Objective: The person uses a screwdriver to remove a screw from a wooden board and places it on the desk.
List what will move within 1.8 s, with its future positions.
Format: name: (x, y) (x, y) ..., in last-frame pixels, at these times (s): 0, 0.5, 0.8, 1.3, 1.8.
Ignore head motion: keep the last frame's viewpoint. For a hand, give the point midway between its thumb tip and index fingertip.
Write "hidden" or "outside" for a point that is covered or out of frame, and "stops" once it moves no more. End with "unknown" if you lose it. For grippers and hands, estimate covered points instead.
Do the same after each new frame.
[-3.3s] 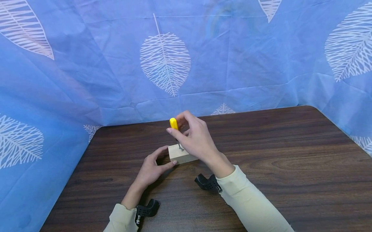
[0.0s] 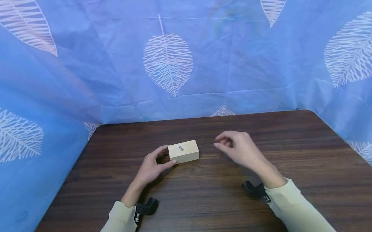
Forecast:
small metal screw: (181, 148) (181, 147) (200, 133) (216, 155) (216, 155)
right hand: (220, 143) (184, 147) (202, 137) (223, 158) (223, 159)

